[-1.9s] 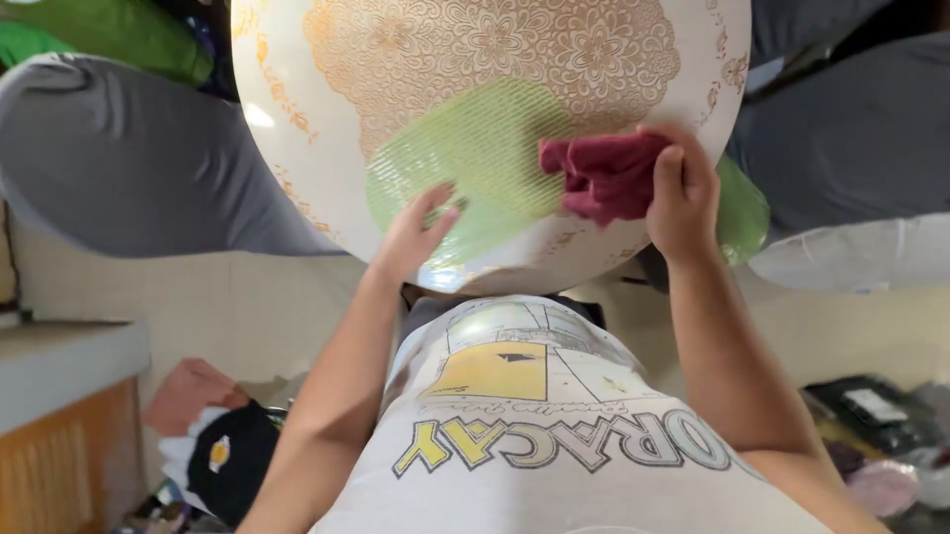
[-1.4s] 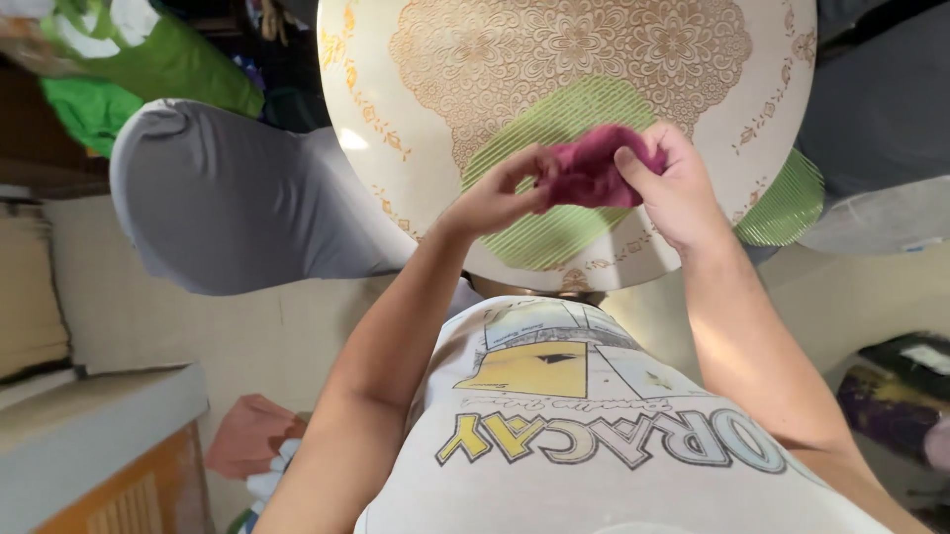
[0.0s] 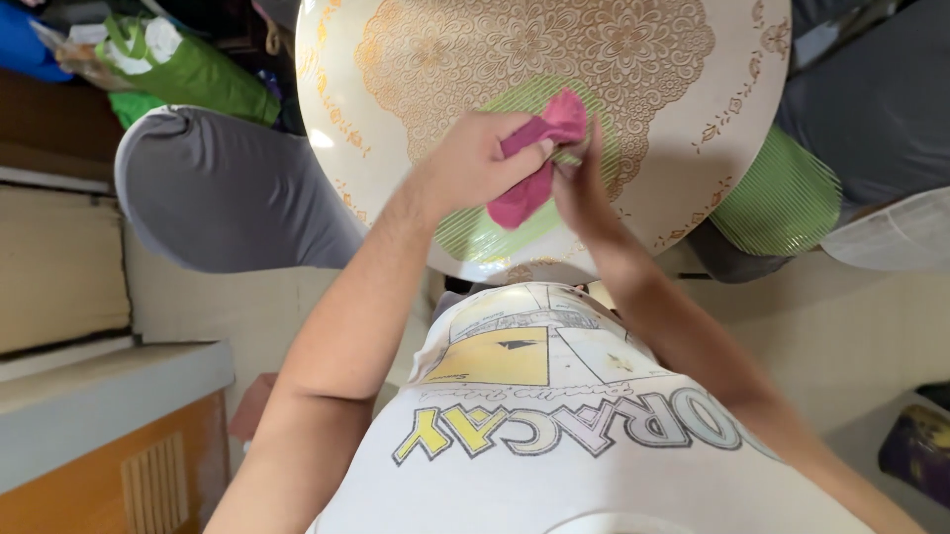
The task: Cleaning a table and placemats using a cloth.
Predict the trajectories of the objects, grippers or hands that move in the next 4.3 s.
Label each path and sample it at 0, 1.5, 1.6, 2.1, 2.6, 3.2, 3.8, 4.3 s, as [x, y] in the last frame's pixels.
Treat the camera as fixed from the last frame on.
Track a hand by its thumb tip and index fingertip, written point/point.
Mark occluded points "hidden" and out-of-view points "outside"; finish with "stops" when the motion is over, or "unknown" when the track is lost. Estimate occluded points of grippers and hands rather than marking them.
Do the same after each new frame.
maroon cloth: [534, 160] [538, 121] [511, 166] [590, 93] [569, 103] [585, 125] [588, 161] [653, 117]
left hand: [544, 148]/[546, 145] [488, 230]/[450, 146] [486, 223]/[449, 139] [493, 228]/[452, 142] [491, 238]/[452, 153] [484, 240]/[446, 155] [481, 240]/[441, 153] [481, 236]/[441, 148]
right hand: [546, 153]/[580, 110] [497, 153]/[524, 123] [506, 196]/[505, 164] [571, 69]/[594, 46] [557, 79]/[555, 54] [578, 128]/[582, 122] [566, 161]/[579, 144] [643, 108]/[646, 82]

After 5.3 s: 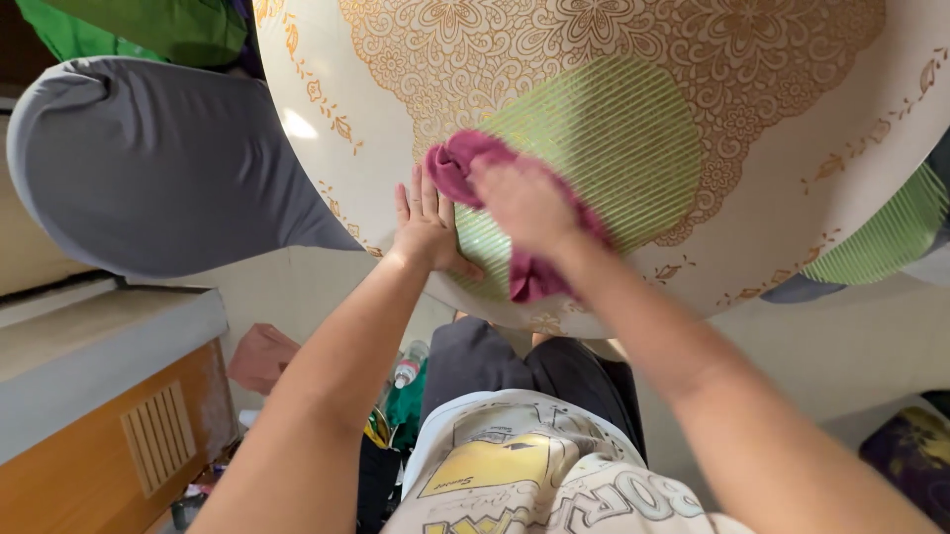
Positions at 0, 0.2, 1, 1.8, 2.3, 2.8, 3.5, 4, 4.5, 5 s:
maroon cloth: [514, 208] [644, 112] [564, 177] [530, 250] [626, 126] [696, 116] [697, 221] [629, 284] [674, 302] [677, 320]
green ribbed oval placemat: [572, 175] [572, 175] [572, 175] [572, 175] [572, 175] [572, 175] [570, 208] [572, 224] [562, 220] [543, 227]
left hand: [480, 284]/[438, 177] [480, 289]/[437, 173] [482, 279]/[436, 172] [482, 276]/[434, 170] [482, 286]/[433, 171] [490, 286]/[443, 172] [493, 293]/[453, 192] [500, 266]/[571, 209] [589, 258]/[551, 205] [509, 251]/[505, 204]
right hand: [496, 201]/[481, 176] [630, 74]/[621, 40] [541, 177]/[551, 155] [486, 258]/[486, 221] [581, 129]/[603, 101] [665, 89]/[682, 51] [686, 200]/[715, 184] [681, 283]/[664, 267] [739, 304]/[693, 275] [721, 304]/[687, 257]

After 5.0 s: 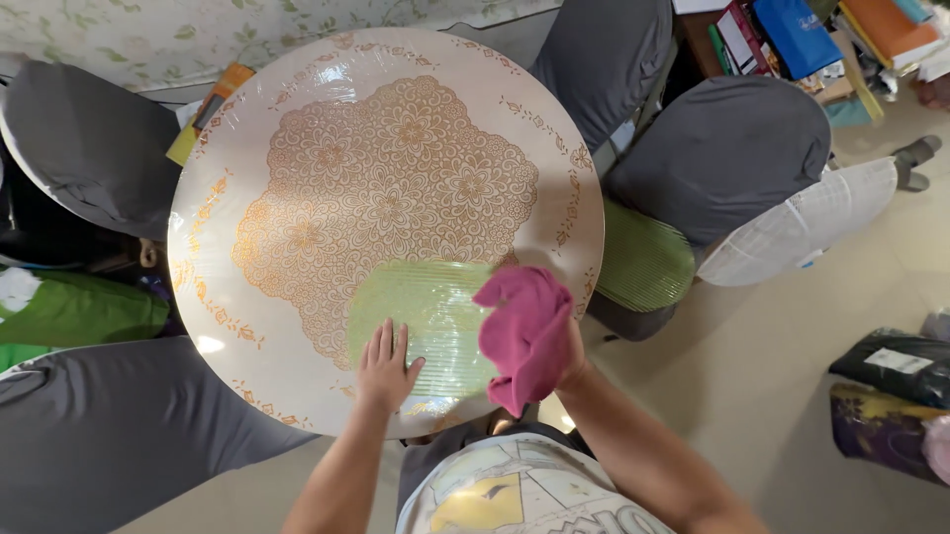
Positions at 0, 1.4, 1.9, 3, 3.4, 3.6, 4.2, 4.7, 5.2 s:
maroon cloth: [525, 334] [660, 360] [534, 304] [506, 328] [472, 360] [506, 294] [531, 281] [460, 361] [534, 305]
green ribbed oval placemat: [438, 329] [470, 312] [452, 326] stops
left hand: [424, 363]/[407, 327] [431, 388]/[409, 309] [430, 396]/[406, 316] [415, 408]/[391, 323] [415, 408]/[386, 325] [414, 405]/[388, 324] [412, 408]/[389, 324] [407, 397]/[390, 321] [405, 406]/[378, 321]
right hand: [539, 308]/[510, 291] [538, 402]/[557, 343] [484, 299]/[540, 262] [495, 353]/[485, 327] [458, 390]/[444, 354] [486, 321]/[494, 293] [514, 307]/[503, 269] [439, 408]/[419, 366] [511, 320]/[542, 289]

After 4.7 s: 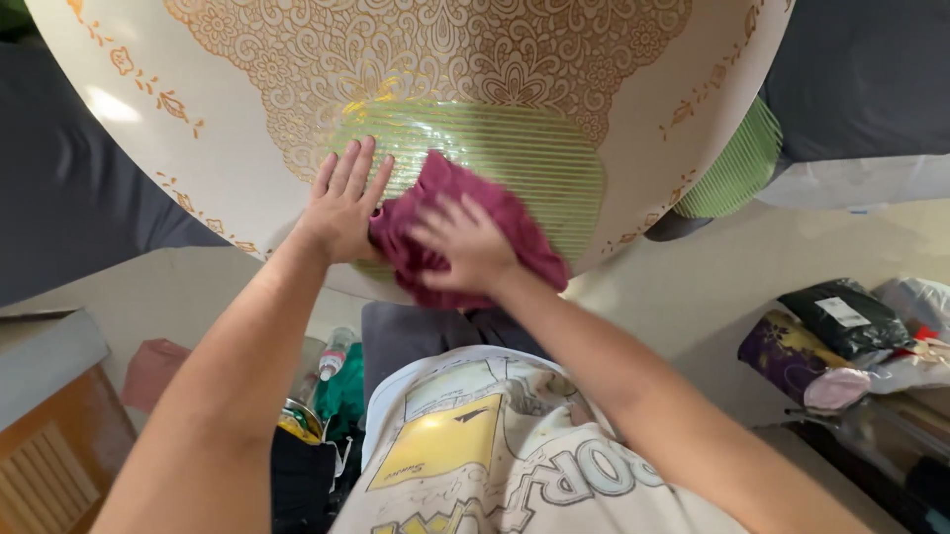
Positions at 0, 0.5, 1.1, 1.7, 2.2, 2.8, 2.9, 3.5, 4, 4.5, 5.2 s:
maroon cloth: [463, 234] [579, 197] [660, 184] [654, 193] [537, 287] [587, 271] [658, 290] [656, 300] [667, 290] [490, 157] [568, 76]
green ribbed oval placemat: [466, 190] [466, 190] [470, 179] [511, 261] [339, 374] [254, 307] hidden [473, 164] [451, 140] [461, 125] [461, 125]
left hand: [389, 251]/[387, 154] [386, 264]/[371, 149] [537, 184]/[550, 84] [591, 198]/[607, 181] [463, 295]/[491, 295] outside unknown
right hand: [425, 279]/[412, 225] [541, 205]/[597, 182] [712, 173]/[696, 159] [632, 234]/[665, 187] [505, 330]/[521, 266] [599, 246]/[629, 238] [730, 260]/[704, 251] [772, 314]/[728, 272] [761, 278]/[732, 213] [468, 163]/[517, 120] [540, 97]/[558, 70]

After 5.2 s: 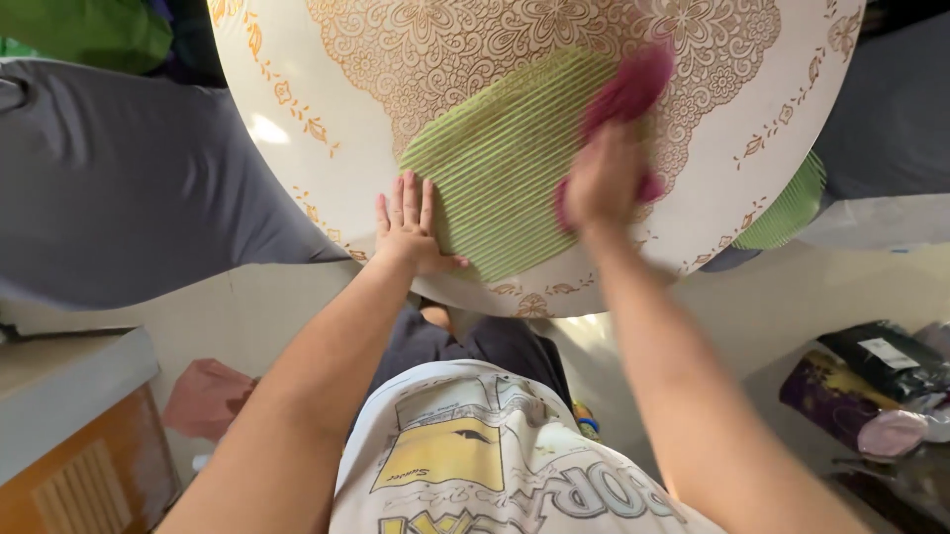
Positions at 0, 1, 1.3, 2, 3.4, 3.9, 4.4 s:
maroon cloth: [616, 131] [576, 97] [561, 212] [609, 125] [529, 238] [527, 229] [530, 238]
right hand: [590, 146]/[607, 124] [540, 109]/[547, 73] [543, 246]/[516, 217] [584, 138]/[590, 86] [497, 258]/[511, 211] [507, 248]/[516, 199] [495, 250]/[529, 206]

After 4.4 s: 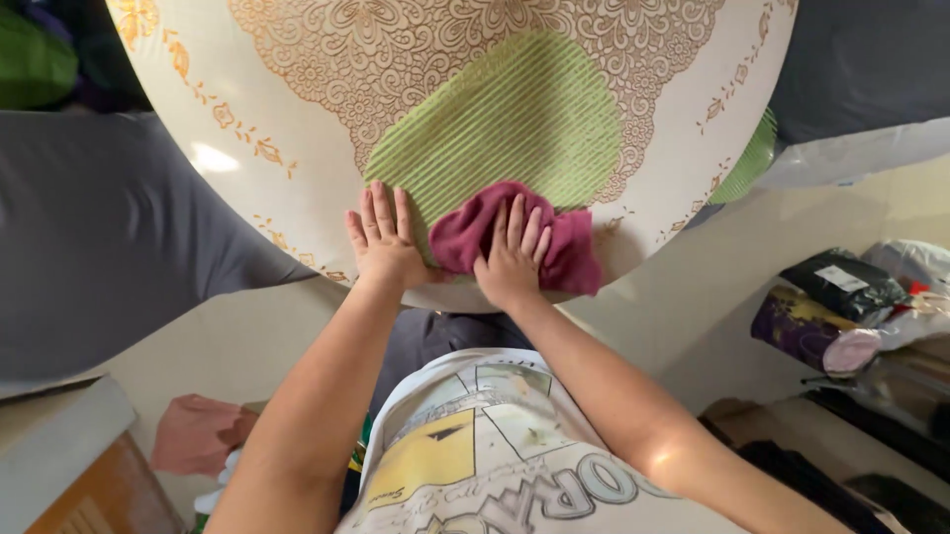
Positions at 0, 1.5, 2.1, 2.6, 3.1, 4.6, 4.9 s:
maroon cloth: [512, 237] [617, 184] [645, 243] [505, 245] [495, 205] [557, 159] [530, 192]
green ribbed oval placemat: [493, 145] [470, 190] [449, 166] [469, 188] stops
left hand: [453, 285]/[394, 188] [488, 311]/[434, 271] [444, 222]/[417, 171] [501, 242]/[503, 210] [463, 189]/[473, 155] [421, 286]/[380, 174] [418, 285]/[377, 173]
right hand: [479, 255]/[506, 206] [656, 168]/[642, 153] [714, 222]/[601, 226] [533, 219]/[499, 207] [558, 174]/[547, 145] [483, 188]/[527, 156] [532, 214]/[549, 171]

